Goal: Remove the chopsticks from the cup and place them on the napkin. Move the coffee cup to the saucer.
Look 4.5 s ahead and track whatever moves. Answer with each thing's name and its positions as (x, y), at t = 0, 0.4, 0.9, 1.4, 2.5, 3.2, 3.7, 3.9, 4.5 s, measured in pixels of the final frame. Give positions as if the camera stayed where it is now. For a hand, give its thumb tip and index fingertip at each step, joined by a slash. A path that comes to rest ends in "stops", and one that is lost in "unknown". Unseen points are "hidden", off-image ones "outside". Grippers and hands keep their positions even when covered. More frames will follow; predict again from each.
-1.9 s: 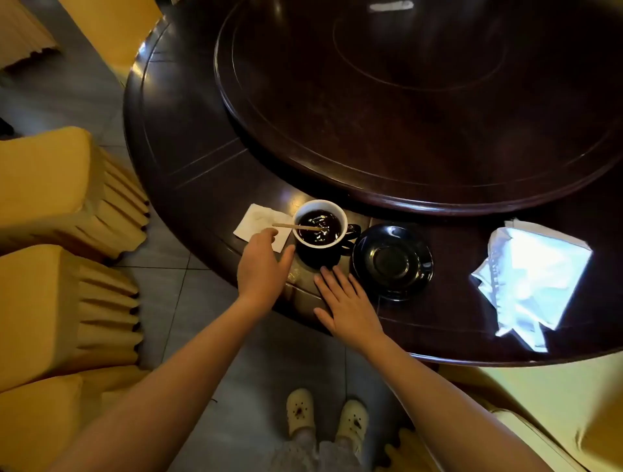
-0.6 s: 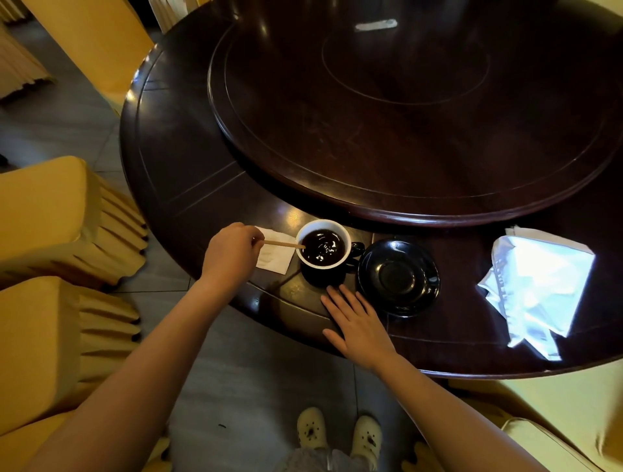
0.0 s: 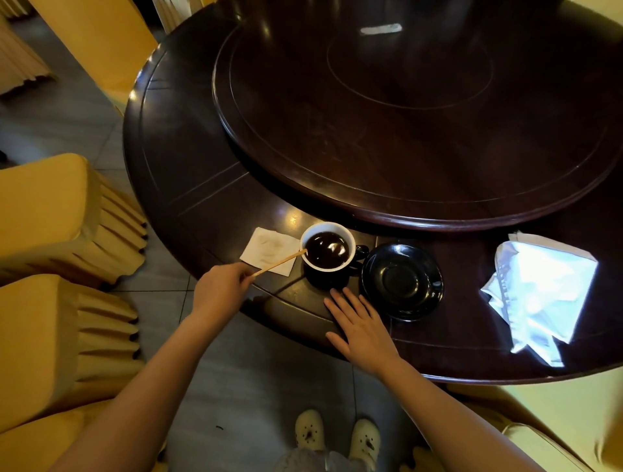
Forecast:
wooden stir stick: (277, 264) (265, 267) (269, 272) stops
black coffee cup with white interior: (328, 251) (328, 251) (328, 251) (328, 251) (329, 251) (379, 255) (421, 280) (426, 285) (432, 284)
left hand: (252, 272)/(251, 269) (249, 285)/(249, 287) (266, 293)/(260, 288) (313, 305)/(299, 286) (317, 305)/(299, 284) (339, 314)/(317, 289) (373, 334)/(351, 305) stops
right hand: (328, 330)/(330, 298) (328, 330)/(329, 299) (329, 330)/(330, 299) (333, 310)/(328, 290) (359, 252)/(354, 248) (407, 261)/(405, 260) (443, 285)/(446, 287) (445, 287)/(447, 290) (442, 284)/(441, 285)

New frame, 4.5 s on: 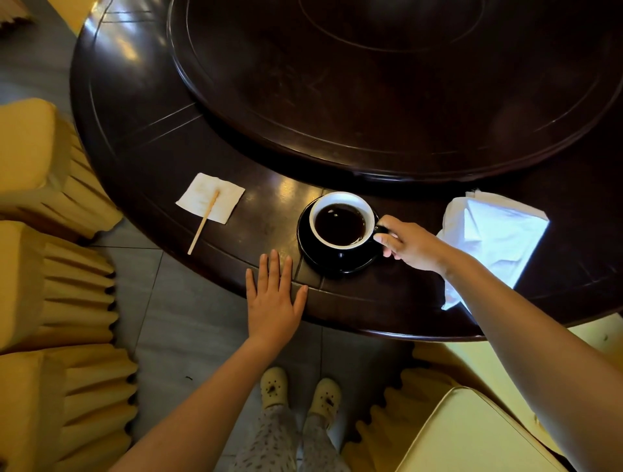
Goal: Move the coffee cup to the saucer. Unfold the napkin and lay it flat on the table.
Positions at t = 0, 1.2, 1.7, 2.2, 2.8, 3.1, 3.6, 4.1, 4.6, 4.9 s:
white cloth napkin: (494, 239) (486, 248) (525, 255) (544, 265) outside outside outside outside (521, 112) (563, 53)
left hand: (303, 285)/(285, 258) (356, 317)/(349, 288) (454, 288)/(456, 261) (617, 192)/(595, 200) outside outside unknown
right hand: (377, 236)/(376, 237) (442, 290)/(457, 265) (490, 283)/(482, 281) outside unknown

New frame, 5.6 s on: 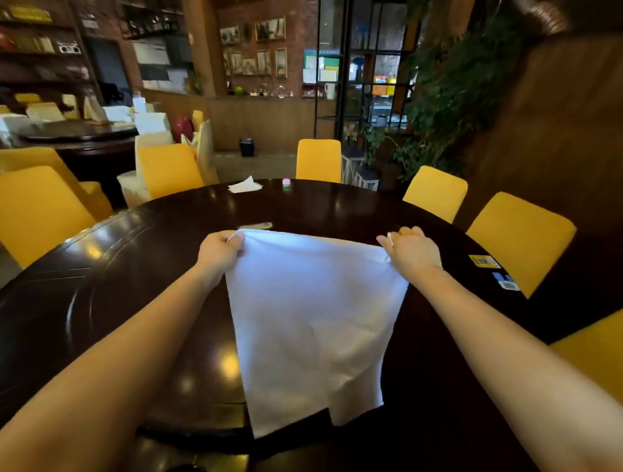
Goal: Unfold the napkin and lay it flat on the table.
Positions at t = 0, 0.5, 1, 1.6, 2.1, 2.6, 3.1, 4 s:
white cloth napkin: (311, 321) (310, 245) (348, 333) (346, 461) outside stops
left hand: (238, 234)/(244, 250) (222, 180)/(219, 204) (251, 358)/(258, 355) outside outside outside outside (317, 395)/(313, 374)
right hand: (382, 239)/(392, 236) (413, 155)/(408, 186) (454, 319)/(431, 335) outside outside outside (394, 466)/(402, 438) (334, 391)/(332, 366)

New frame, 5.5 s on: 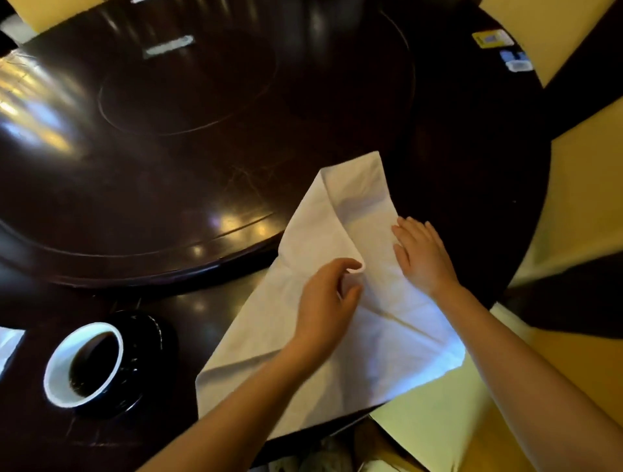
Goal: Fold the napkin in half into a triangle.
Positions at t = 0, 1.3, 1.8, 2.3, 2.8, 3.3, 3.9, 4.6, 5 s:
white cloth napkin: (336, 302) (345, 312) (341, 311) (342, 311) (344, 303) (354, 295) stops
left hand: (356, 285)/(360, 268) (461, 372)/(459, 364) (419, 379)/(434, 339) (414, 384)/(420, 344) (395, 365)/(409, 338) (344, 362)/(346, 325) (335, 353)/(333, 306) (364, 298)/(341, 261) (364, 296)/(331, 259)
right hand: (398, 243)/(397, 231) (485, 358)/(462, 362) (465, 359)/(459, 370) (457, 360)/(455, 375) (450, 359)/(445, 363) (453, 360)/(447, 362) (411, 394)/(406, 407) (344, 258)/(342, 234) (386, 225)/(393, 200)

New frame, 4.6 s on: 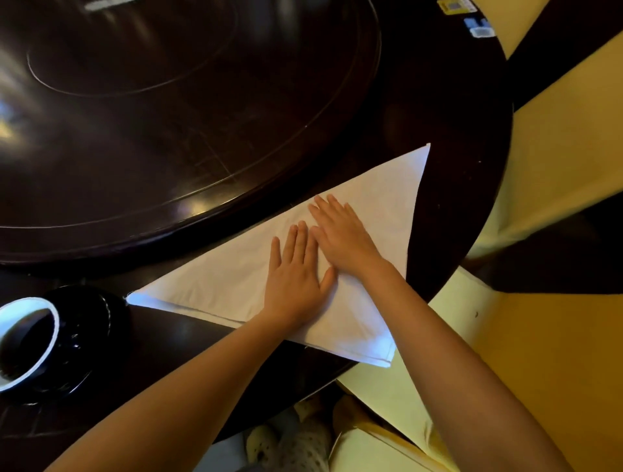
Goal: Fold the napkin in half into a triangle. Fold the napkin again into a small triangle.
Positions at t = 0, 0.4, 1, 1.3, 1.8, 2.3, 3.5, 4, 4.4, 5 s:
white cloth napkin: (326, 268) (326, 268) (326, 268) (326, 268) (323, 268) (342, 270) stops
left hand: (335, 263)/(311, 226) (335, 260)/(300, 224) (273, 248)/(264, 221) (248, 249)/(233, 226) (235, 243)/(230, 247) (281, 274)/(283, 250) (378, 353)/(383, 347) (368, 390)/(380, 339) (364, 367)/(372, 325) (271, 299)/(266, 299)
right hand: (314, 223)/(312, 199) (357, 190)/(364, 165) (303, 224)/(290, 201) (307, 219)/(297, 198) (306, 221)/(295, 204) (307, 220)/(294, 203) (307, 218)/(296, 203) (305, 217)/(296, 201) (303, 225)/(299, 196) (305, 222)/(300, 197)

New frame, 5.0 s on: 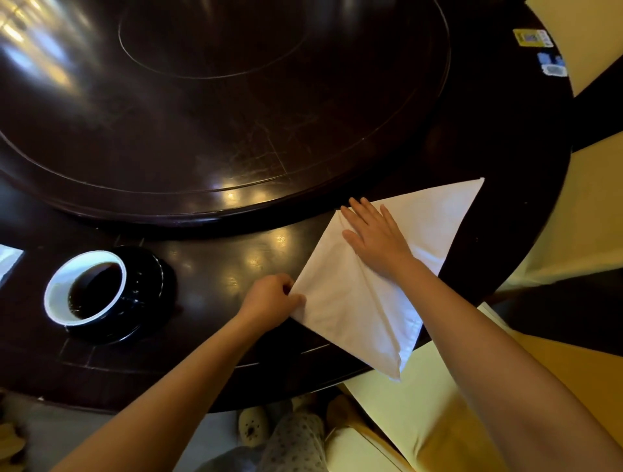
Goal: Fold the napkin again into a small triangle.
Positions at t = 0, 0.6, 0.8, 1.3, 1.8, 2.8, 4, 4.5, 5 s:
white cloth napkin: (372, 277) (316, 271) (314, 266) (314, 266) (314, 266) (296, 287) (266, 321) (267, 316) (267, 316)
left hand: (304, 294)/(299, 293) (236, 267)/(229, 248) (295, 307)/(286, 278) (309, 328)/(299, 296) (316, 338)/(297, 298) (275, 388)/(277, 368) (224, 413)/(226, 389) (249, 387)/(257, 352) (251, 382)/(258, 349)
right hand: (346, 229)/(345, 204) (322, 270)/(325, 236) (324, 258)/(329, 229) (313, 237)/(310, 210) (400, 231)/(408, 207) (341, 310)/(342, 304) (232, 396)/(232, 388) (276, 320)/(277, 294) (292, 272)/(299, 240)

